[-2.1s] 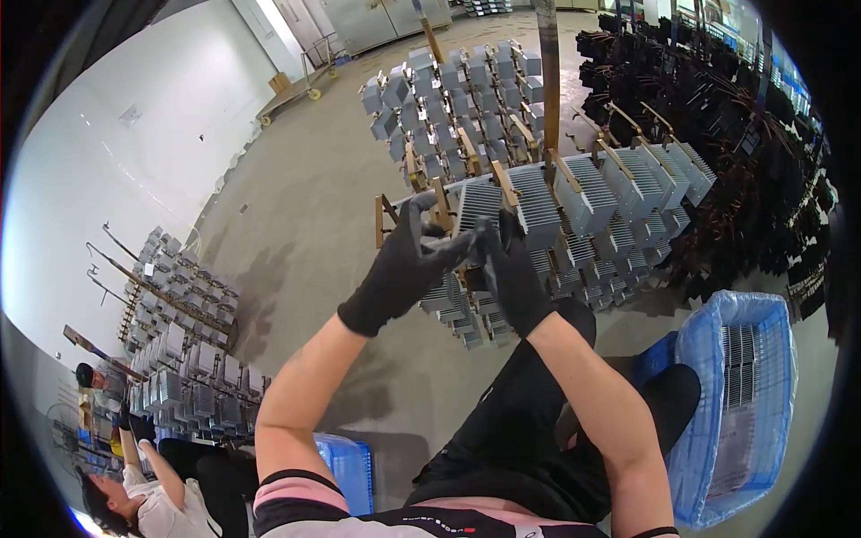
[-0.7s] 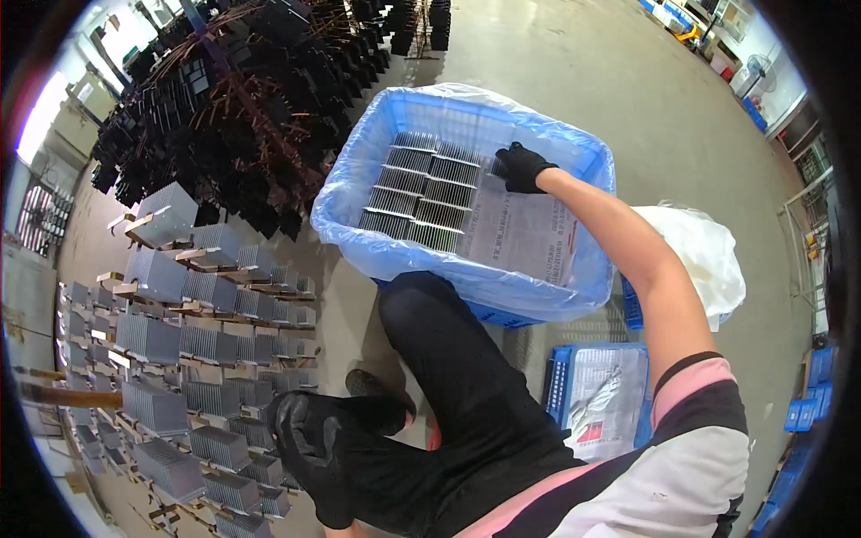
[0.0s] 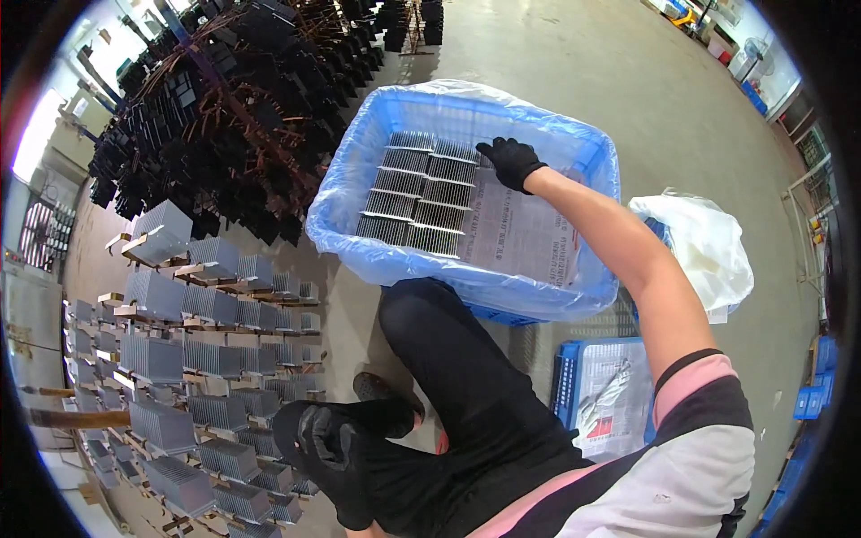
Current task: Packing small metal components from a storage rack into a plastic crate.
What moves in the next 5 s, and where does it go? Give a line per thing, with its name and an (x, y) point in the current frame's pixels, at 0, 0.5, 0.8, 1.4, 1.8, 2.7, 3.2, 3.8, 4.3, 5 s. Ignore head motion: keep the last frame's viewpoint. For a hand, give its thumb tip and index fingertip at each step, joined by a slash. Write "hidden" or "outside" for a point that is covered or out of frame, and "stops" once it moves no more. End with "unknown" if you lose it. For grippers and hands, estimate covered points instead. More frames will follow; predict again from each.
silver finned aluminum heat sink: (490, 157) (488, 156) (496, 160) hidden hidden hidden hidden hidden hidden (508, 165)
silver finned aluminum heat sink: (179, 484) (179, 484) (179, 484) (179, 484) (170, 482) (179, 481) (262, 510) (483, 168) (486, 176) (498, 182)
left hand: (348, 427)/(324, 415) (332, 448)/(311, 439) (338, 447)/(317, 440) (254, 520)/(233, 519) (177, 529)/(146, 511) (220, 535)/(183, 526) (263, 523)/(225, 498) (315, 412)/(276, 389) (334, 406)/(310, 396) (311, 429)/(295, 418)
right hand: (497, 166)/(479, 148) (496, 162)/(483, 149) (502, 165)/(488, 150) (273, 300)/(247, 283) (206, 494)/(186, 459) (196, 488)/(180, 457) (284, 521)/(242, 471) (503, 194)/(486, 155) (500, 196)/(489, 169) (492, 191)/(483, 158)

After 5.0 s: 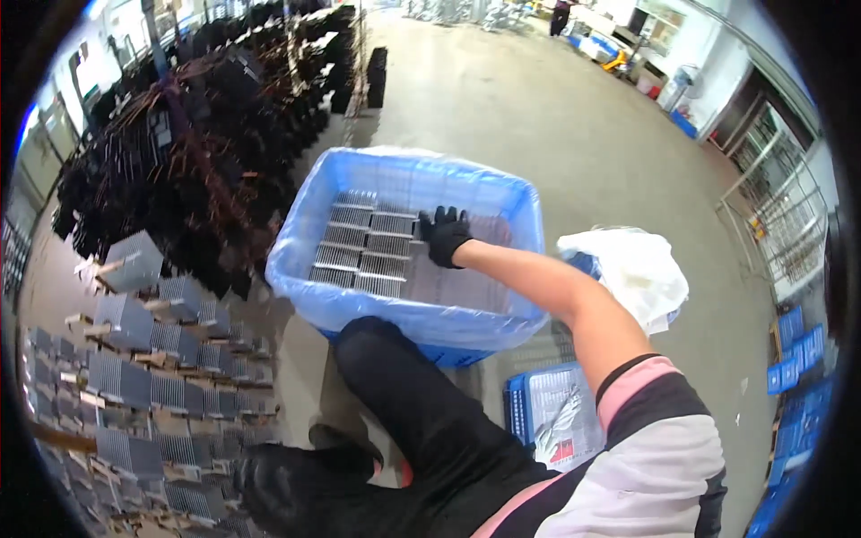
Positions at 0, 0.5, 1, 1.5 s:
silver finned aluminum heat sink: (129, 455) (129, 455) (128, 437) (127, 423)
left hand: (276, 464)/(258, 454) (183, 505)/(155, 491) (117, 465)/(109, 445) (123, 451)/(116, 430)
right hand: (425, 243)/(416, 213) (210, 363)/(201, 347) (141, 445)/(128, 432) (120, 426)/(125, 441)

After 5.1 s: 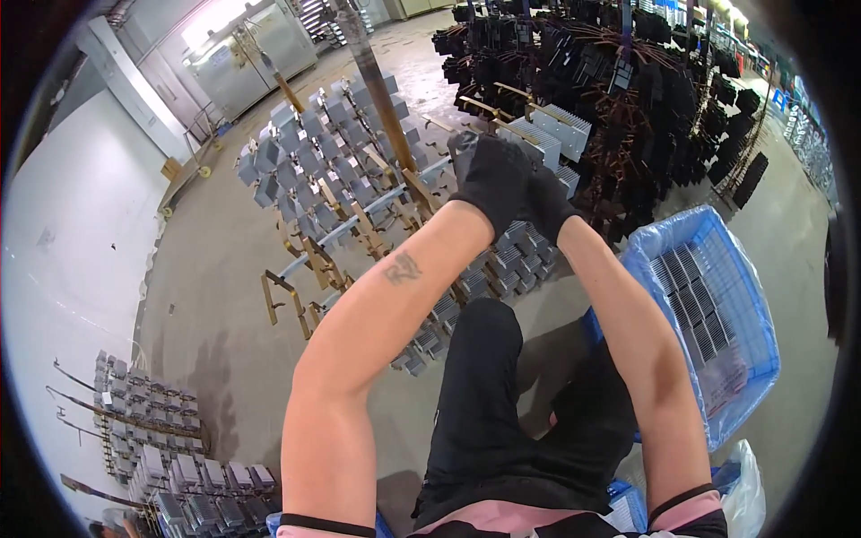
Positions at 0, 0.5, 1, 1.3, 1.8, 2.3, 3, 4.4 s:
silver finned aluminum heat sink: (504, 168) (508, 170) (496, 171) (500, 172) (499, 170) (521, 184) (704, 314) hidden
left hand: (510, 171)/(510, 171) (507, 179)/(513, 161) (477, 254)/(476, 219) (487, 259)/(477, 225) (496, 265)/(490, 234) (497, 255)/(487, 227) (563, 295)/(557, 273) (457, 220)/(468, 184)
right hand: (511, 162)/(499, 167) (517, 168)/(500, 171) (509, 161)/(501, 168) (512, 167)/(504, 174) (515, 165)/(499, 169) (555, 179)/(533, 175) (703, 334)/(717, 299) (552, 187)/(548, 176)

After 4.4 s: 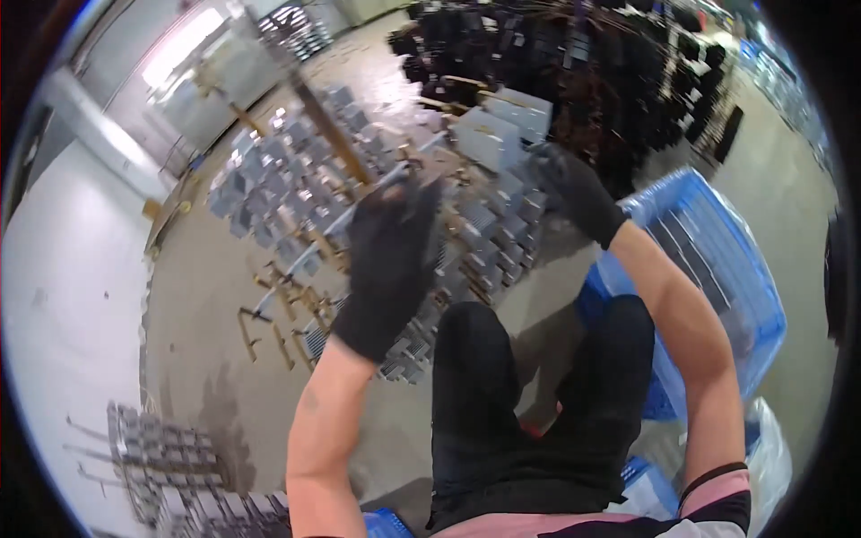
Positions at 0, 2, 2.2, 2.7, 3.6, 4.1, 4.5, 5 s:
silver finned aluminum heat sink: (488, 139) (526, 124) (529, 150) (623, 286) (675, 334) (679, 332) stops
left hand: (438, 224)/(444, 184) (525, 169)/(527, 159) (503, 193)/(487, 146) (599, 282)/(604, 254) (528, 304)/(524, 289) (546, 317)/(543, 301) (547, 328)/(542, 311) (552, 338)/(556, 317)
right hand: (539, 176)/(534, 163) (555, 144)/(545, 125) (554, 158)/(541, 140) (649, 305)/(662, 245) (671, 353)/(680, 327) (674, 344)/(680, 323) (671, 340)/(676, 313) (673, 337)/(677, 312)

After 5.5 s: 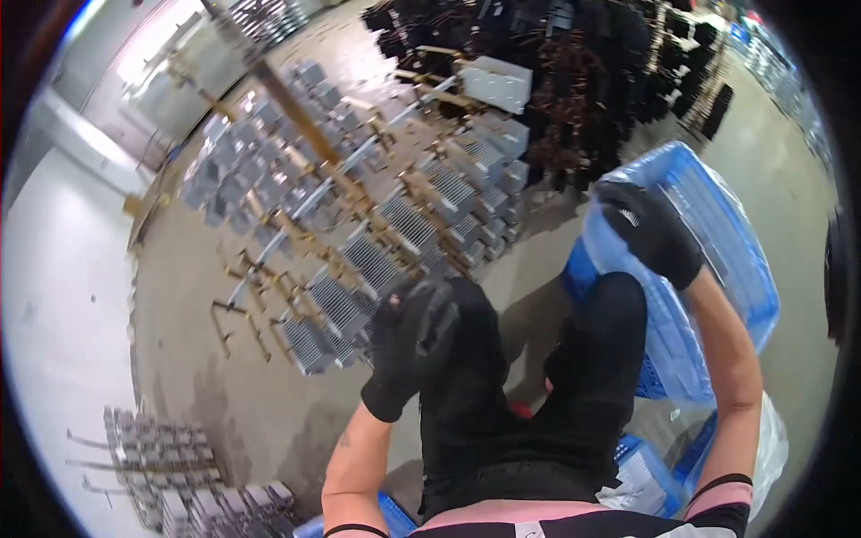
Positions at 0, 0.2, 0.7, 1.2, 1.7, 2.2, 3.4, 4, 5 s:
silver finned aluminum heat sink: (309, 344) (309, 344) (314, 325) (308, 329) (311, 331) (315, 334) (392, 373) (737, 262) (733, 299)
left hand: (450, 313)/(446, 289) (348, 342)/(332, 342) (312, 346)/(308, 356) (314, 344)/(309, 351) (304, 342)/(303, 348) (313, 340)/(303, 352) (401, 395)/(389, 389) (517, 332)/(500, 296) (522, 335)/(510, 310)
right hand: (608, 215)/(599, 192) (507, 251)/(490, 230) (474, 292)/(464, 279) (487, 291)/(479, 280) (486, 293)/(478, 281) (485, 294)/(478, 283) (479, 393)/(469, 332) (736, 292)/(755, 259) (731, 305)/(733, 287)

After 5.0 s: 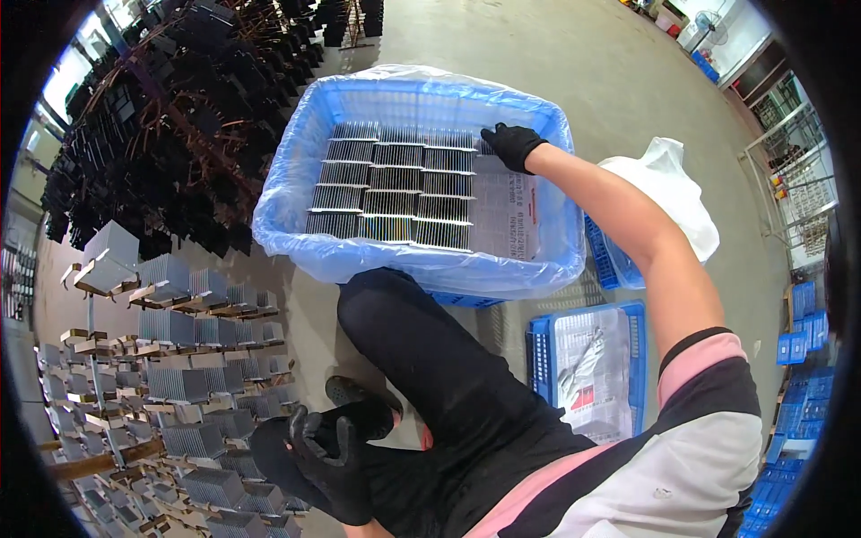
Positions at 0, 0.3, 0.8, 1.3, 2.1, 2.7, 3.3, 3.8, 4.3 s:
silver finned aluminum heat sink: (235, 530) (235, 530) (235, 530) (235, 530) (233, 528) (231, 523) (280, 499) (470, 132) (488, 162)
left hand: (341, 422)/(312, 418) (343, 426)/(313, 420) (304, 473)/(289, 473) outside (249, 524)/(261, 536) (246, 530)/(254, 528) (325, 516)/(285, 515) (328, 424)/(288, 424) (340, 419)/(305, 412)
right hand: (499, 151)/(486, 135) (497, 148)/(493, 140) (458, 107)/(466, 100) (307, 398)/(292, 387) (315, 395)/(303, 388) (315, 396)/(297, 389) (344, 530)/(276, 467) (489, 155)/(483, 108) (504, 176)/(489, 153)

